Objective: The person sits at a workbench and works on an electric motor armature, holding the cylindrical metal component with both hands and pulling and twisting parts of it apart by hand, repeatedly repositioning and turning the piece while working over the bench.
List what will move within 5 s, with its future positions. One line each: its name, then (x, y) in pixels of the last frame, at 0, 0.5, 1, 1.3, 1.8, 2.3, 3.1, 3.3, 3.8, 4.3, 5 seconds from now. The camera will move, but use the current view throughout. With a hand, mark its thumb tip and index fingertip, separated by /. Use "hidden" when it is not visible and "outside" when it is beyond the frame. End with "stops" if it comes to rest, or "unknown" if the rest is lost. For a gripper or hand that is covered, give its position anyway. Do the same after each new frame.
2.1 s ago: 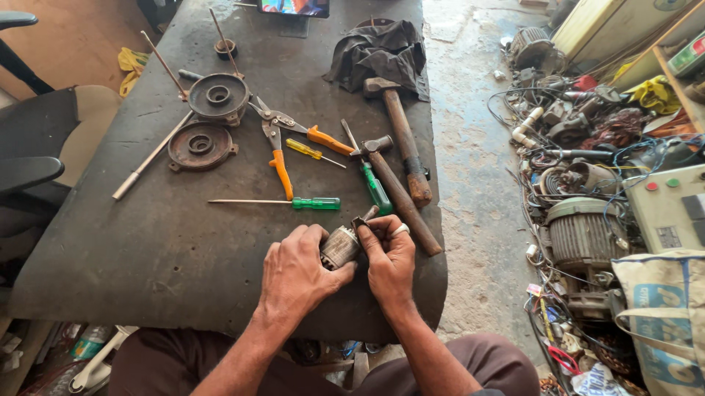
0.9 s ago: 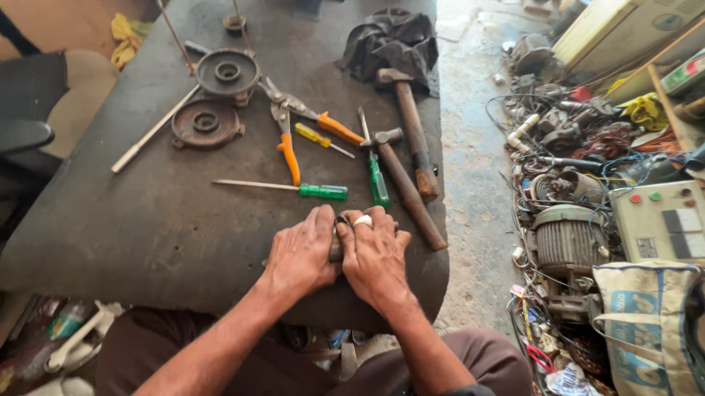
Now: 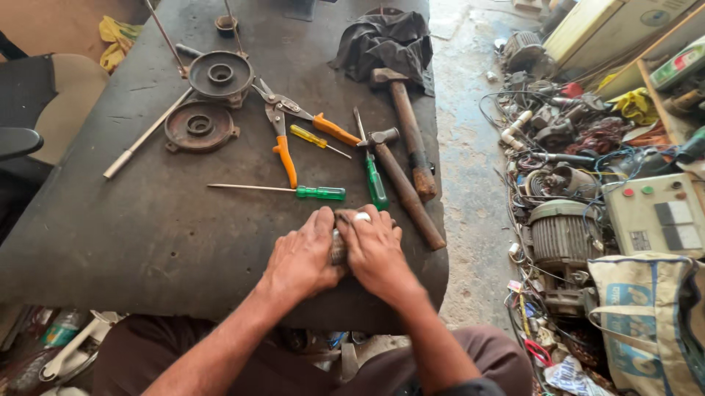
left hand: (347, 262)/(330, 216) (346, 260)/(332, 208) (353, 266)/(330, 216) (353, 266)/(331, 214) (353, 264)/(332, 214) (352, 263)/(330, 208) (340, 242)/(326, 222) (338, 244)/(325, 222) (340, 247)/(322, 224) (343, 246)/(323, 238) (340, 249)/(323, 236)
right hand: (344, 228)/(340, 216) (350, 224)/(350, 208) (361, 220)/(359, 212) (350, 226)/(349, 217) (356, 223)/(351, 212) (362, 215)/(361, 194) (343, 226)/(351, 238) (343, 233)/(351, 244) (341, 228)/(347, 225) (346, 235)/(339, 235) (347, 231)/(344, 242)

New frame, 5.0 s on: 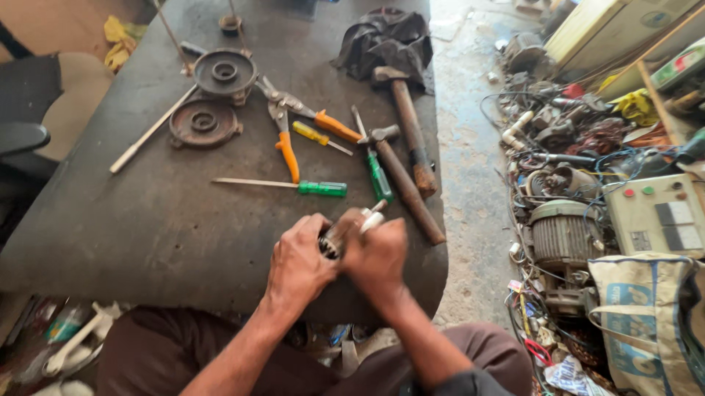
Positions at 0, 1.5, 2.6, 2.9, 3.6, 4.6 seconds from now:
small flat metal file: hidden hidden (348, 213) (348, 214) (347, 217) (376, 200)
left hand: (344, 242)/(327, 230) (343, 236)/(326, 228) (346, 249)/(325, 232) (346, 247)/(326, 230) (345, 253)/(326, 231) (350, 260)/(324, 232)
right hand: (350, 224)/(347, 236) (341, 234)/(335, 229) (350, 222)/(350, 224) (339, 234)/(338, 230) (354, 224)/(350, 222) (381, 207)/(380, 208)

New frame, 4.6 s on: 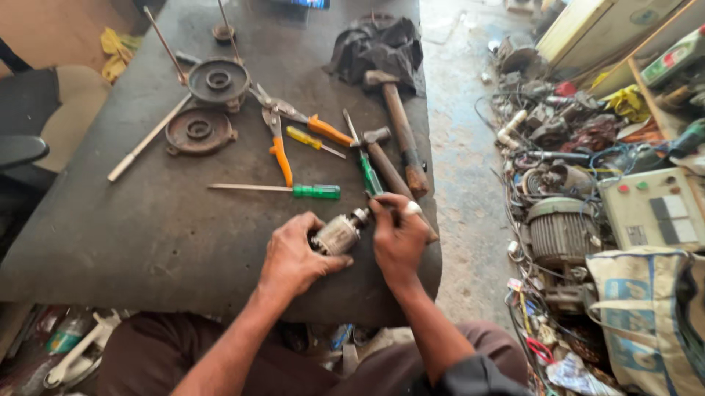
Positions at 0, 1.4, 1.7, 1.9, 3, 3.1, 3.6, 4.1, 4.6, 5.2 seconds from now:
small flat metal file: (370, 199) (399, 258) (356, 256) (367, 235) (365, 246) (380, 237) (342, 218) (330, 241) (335, 230) (341, 216)
left hand: (346, 259)/(320, 232) (347, 256)/(327, 223) (351, 251)/(326, 225) (354, 248)/(326, 220) (344, 255)/(325, 224) (346, 256)/(325, 223) (344, 253)/(324, 227) (342, 239)/(324, 226) (341, 239)/(323, 224) (336, 246)/(324, 221)
right hand: (376, 206)/(375, 207) (394, 252)/(409, 237) (370, 243)/(372, 247) (376, 239)/(372, 250) (381, 239)/(371, 237) (385, 232)/(378, 228) (344, 229)/(345, 223) (338, 230)/(335, 230) (346, 222)/(338, 226) (343, 227)/(342, 224)

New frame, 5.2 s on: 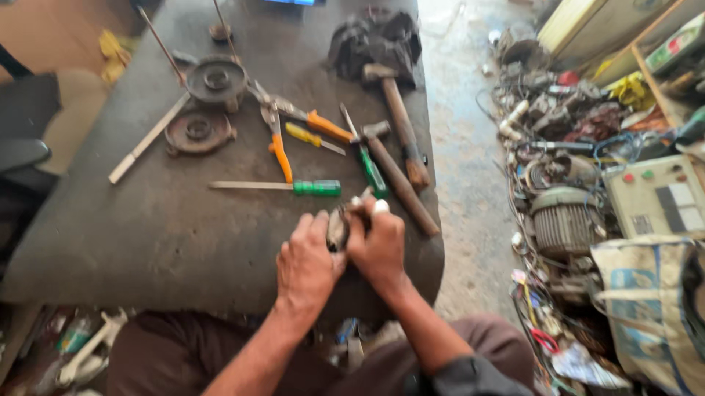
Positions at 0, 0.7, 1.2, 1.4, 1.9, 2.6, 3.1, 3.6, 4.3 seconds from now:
small flat metal file: (346, 211) (349, 219) (341, 239) hidden hidden hidden (341, 212) (338, 208) (338, 204)
right hand: (348, 222)/(347, 219) (347, 226)/(348, 219) (347, 232)/(345, 219) (348, 232)/(343, 219) (347, 229)/(348, 222) (356, 224)/(361, 209) (347, 219)/(354, 222) (344, 223)/(349, 228) (341, 215)/(347, 220)

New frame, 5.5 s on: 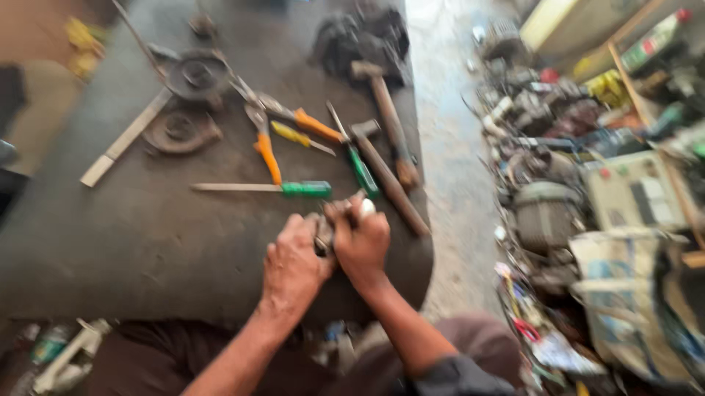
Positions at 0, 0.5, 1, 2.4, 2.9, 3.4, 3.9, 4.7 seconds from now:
small flat metal file: (328, 208) (330, 203) hidden (333, 204) (353, 206) (373, 207) (336, 224) (325, 209)
left hand: (330, 236)/(319, 223) (332, 239)/(320, 221) (333, 243)/(321, 229) (338, 239)/(321, 228) (339, 248)/(322, 227) (343, 256)/(316, 220) (337, 253)/(313, 220) (332, 245)/(311, 221)
right hand: (333, 218)/(339, 225) (336, 220)/(337, 225) (337, 218)/(337, 220) (337, 226)/(339, 232) (344, 215)/(348, 219) (380, 205)/(387, 194) (344, 228)/(346, 227) (333, 218)/(339, 223)

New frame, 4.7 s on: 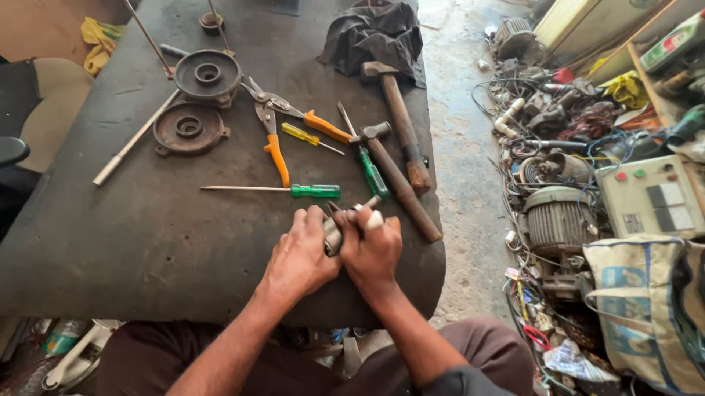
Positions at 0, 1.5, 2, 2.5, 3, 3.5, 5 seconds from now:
cylindrical metal motor armature: (333, 234) (339, 224) (340, 224) (341, 225) (342, 226) (343, 223) (336, 228)
small flat metal file: (335, 210) hidden (334, 241) (333, 243) (334, 246) (333, 243) (372, 202)
left hand: (341, 246)/(320, 221) (336, 245)/(321, 213) (335, 249)/(320, 215) (335, 244)/(323, 216) (335, 242)/(321, 213) (336, 239)/(317, 206) (340, 256)/(321, 217)
right hand: (342, 220)/(349, 224) (343, 228)/(346, 215) (339, 233)/(339, 224) (334, 232)/(340, 233) (335, 232)/(342, 232) (331, 226)/(337, 225) (374, 203)/(377, 210)

